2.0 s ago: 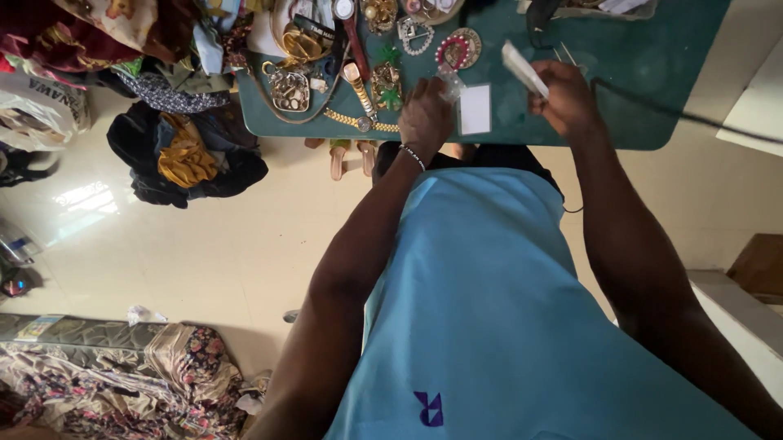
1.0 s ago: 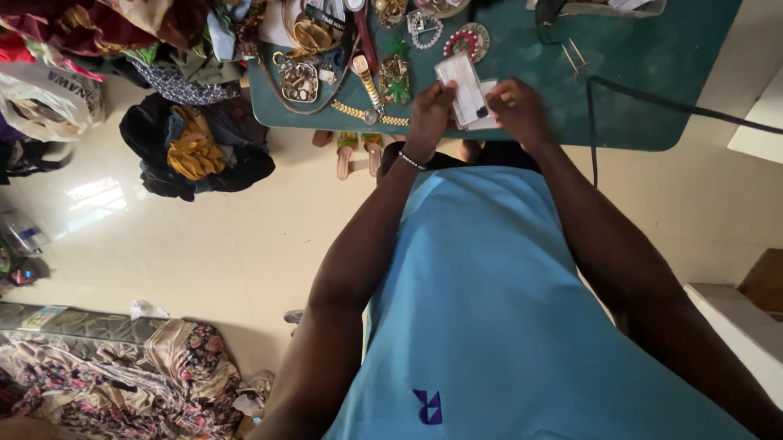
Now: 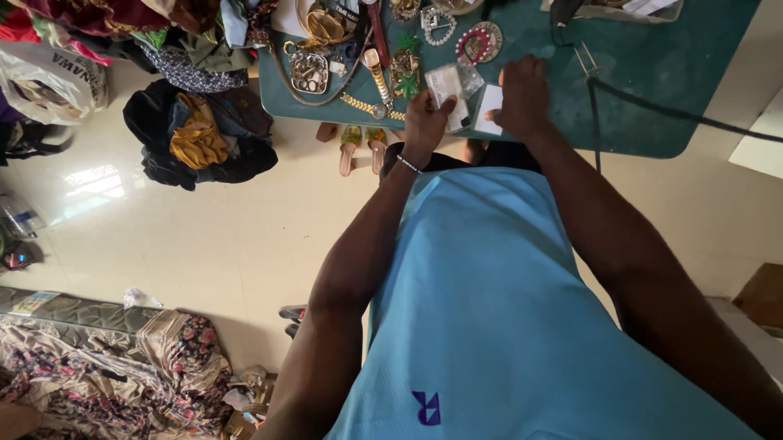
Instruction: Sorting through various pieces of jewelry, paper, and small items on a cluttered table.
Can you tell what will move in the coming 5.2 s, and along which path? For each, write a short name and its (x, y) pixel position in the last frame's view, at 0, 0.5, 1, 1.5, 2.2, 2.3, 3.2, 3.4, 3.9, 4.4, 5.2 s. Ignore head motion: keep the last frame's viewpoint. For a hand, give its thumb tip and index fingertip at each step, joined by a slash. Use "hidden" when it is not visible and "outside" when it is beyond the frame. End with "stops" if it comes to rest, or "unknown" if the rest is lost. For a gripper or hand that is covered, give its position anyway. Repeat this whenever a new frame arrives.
clear packet with white insert: (447, 95) (457, 96) (447, 108) (437, 81) (442, 82) (442, 84) (510, 61) (546, 51) outside outside outside
small white card: (491, 110) (489, 115) (435, 86) (421, 52) (432, 55) (432, 57) (513, 23) outside outside outside outside
round red beaded ornament: (478, 45) (478, 45) (473, 45) (470, 50) (480, 75) (481, 75) (526, 20) (568, 4) outside outside outside
left hand: (454, 98)/(447, 98) (455, 96)/(453, 102) (441, 87)/(436, 85) (424, 50)/(427, 50) (439, 50)/(438, 54) (438, 51)/(438, 55) outside/(524, 1) outside (576, 23)/(574, 15) outside/(498, 3) outside
right hand: (487, 117)/(503, 78) (488, 105)/(491, 92) (469, 81)/(481, 50) (456, 97)/(457, 41) (489, 65)/(494, 53) (488, 70)/(496, 49) (550, 15)/(558, 13) outside outside outside outside

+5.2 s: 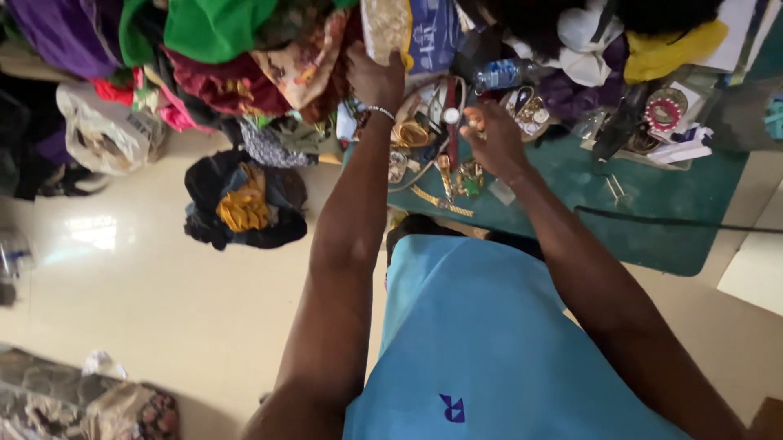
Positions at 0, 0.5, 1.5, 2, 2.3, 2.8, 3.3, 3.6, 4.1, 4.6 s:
blue and yellow tissue pack: (410, 31) (403, 74) (451, 139) (487, 136) (484, 139) (480, 139) (469, 163) (466, 156) (423, 107) (402, 47)
white paper tissue: hidden hidden hidden hidden (470, 134) (469, 136) (504, 159) (560, 146) (452, 191) (426, 117)
left hand: (393, 51)/(355, 42) (383, 104)/(383, 103) (448, 112)/(486, 111) (482, 154)/(517, 117) (482, 153)/(513, 121) (475, 155)/(499, 132) (485, 137)/(505, 121) (456, 121)/(473, 115) (376, 84)/(405, 78) (372, 71)/(354, 69)
right hand: (460, 128)/(468, 113) (462, 123)/(468, 105) (447, 213)/(423, 197) (462, 166)/(480, 151) (462, 165)/(477, 148) (476, 156)/(483, 149) (552, 151)/(553, 151) (619, 130)/(616, 124) (428, 162)/(441, 107) (428, 65)/(432, 58)

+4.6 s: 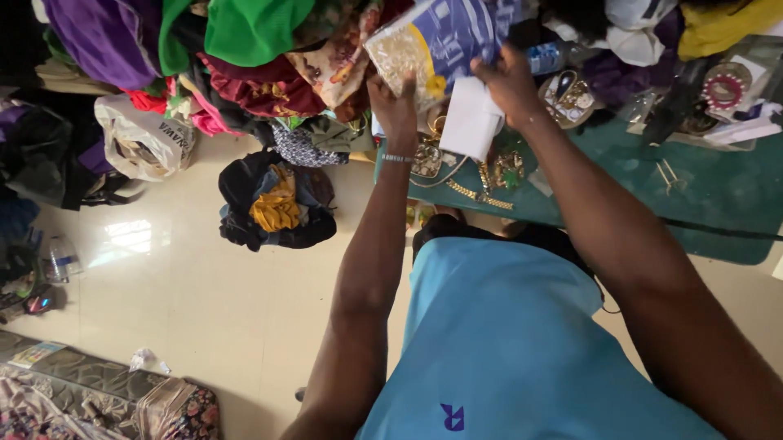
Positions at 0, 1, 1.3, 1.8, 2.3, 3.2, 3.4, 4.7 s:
blue and yellow tissue pack: (438, 43) (463, 26) stops
white paper tissue: (471, 119) (633, 182) (667, 219) (733, 224) outside outside (749, 174) (620, 186)
left hand: (412, 73)/(392, 71) (617, 169)/(607, 165) (615, 196)/(644, 198) (718, 202)/(737, 203) (699, 198)/(699, 193) (704, 182)/(702, 176) (693, 187)/(691, 179) (583, 201)/(568, 194)
right hand: (473, 63)/(476, 55) (649, 195)/(665, 173) (699, 223)/(700, 216) (732, 230)/(739, 211) outside outside (757, 194)/(746, 172) (639, 197)/(605, 184)

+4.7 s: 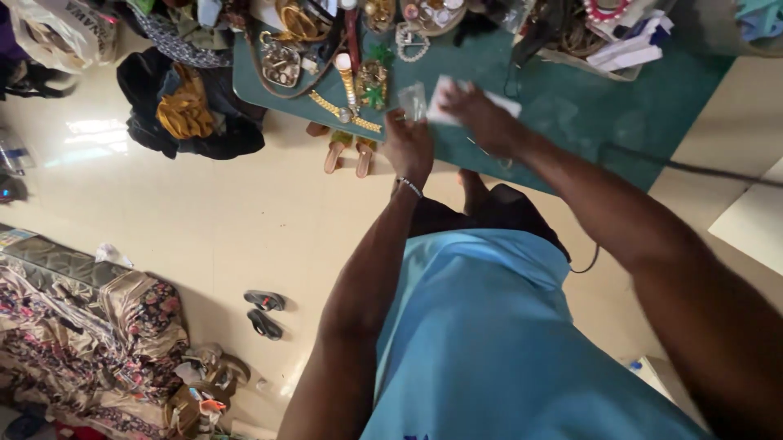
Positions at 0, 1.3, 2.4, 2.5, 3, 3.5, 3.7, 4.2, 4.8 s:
small clear plastic bag: (412, 101) (470, 134) (589, 15) (589, 15) (589, 15) (589, 15) (589, 15) (554, 157) (514, 174)
white paper tissue: (459, 103) (453, 115) (467, 38) (466, 62) (423, 14) (512, 14) (626, 99) (558, 139) (539, 105)
left hand: (421, 120)/(404, 111) (427, 151)/(442, 153) (459, 65)/(463, 50) (461, 60)/(460, 50) (414, 45)/(415, 43) (435, 92)/(439, 95) (458, 137)/(471, 150) (504, 164)/(526, 176) (502, 164)/(530, 183)
right hand: (480, 117)/(441, 100) (478, 115)/(447, 124) (502, 121)/(517, 101) (479, 107)/(500, 77) (421, 50)/(429, 16) (516, 66)/(537, 14) (614, 116)/(643, 97) (564, 158)/(565, 126) (551, 120)/(540, 105)

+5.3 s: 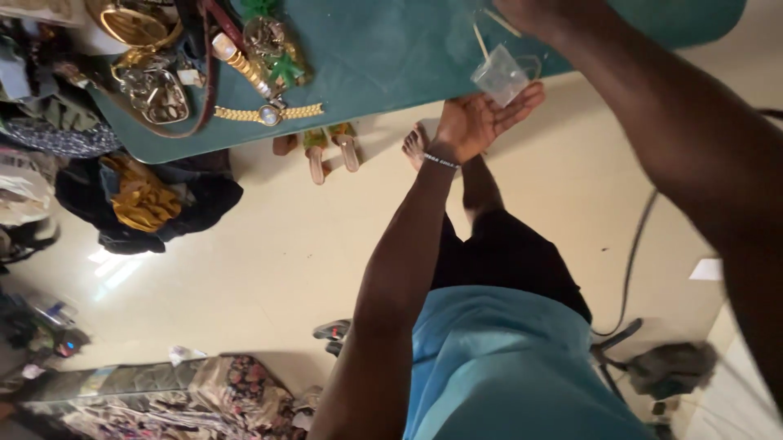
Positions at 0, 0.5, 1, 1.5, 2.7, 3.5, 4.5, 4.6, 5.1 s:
small clear plastic bag: (500, 76) (494, 74) (482, 109) (532, 123) outside outside outside outside outside
white paper tissue: (470, 10) (464, 41) (472, 76) (626, 90) outside outside outside outside outside
left hand: (475, 76)/(522, 77) (470, 66)/(517, 71) (454, 68)/(483, 68) (517, 84)/(553, 88) outside outside outside outside outside

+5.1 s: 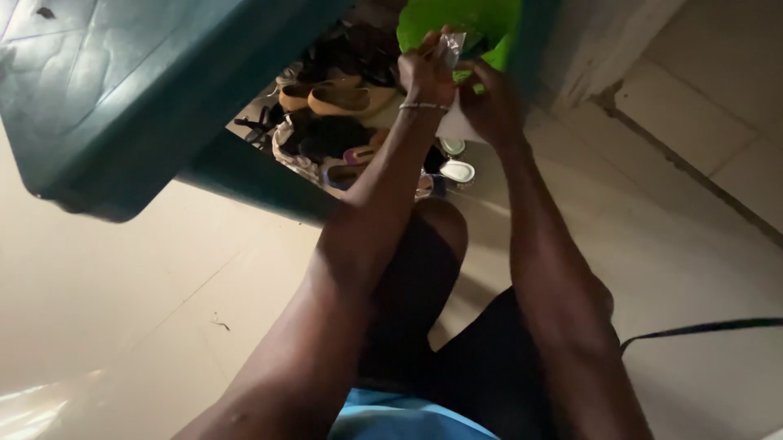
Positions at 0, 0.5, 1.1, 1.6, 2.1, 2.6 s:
white paper tissue: (458, 121) (472, 111) (487, 101) (482, 153) (498, 357) outside
green plastic waste basket: (460, 27) (460, 27) (472, 11) (521, 109) (503, 324) (482, 437)
left hand: (414, 56)/(430, 37) (397, 32)/(411, 21) (436, 42)/(441, 45) (459, 114)/(457, 116) (453, 330)/(446, 321) outside/(442, 439)
right hand: (462, 85)/(453, 68) (464, 21)/(463, 18) (481, 52)/(510, 42) (500, 122)/(515, 108) (517, 324)/(520, 302) outside

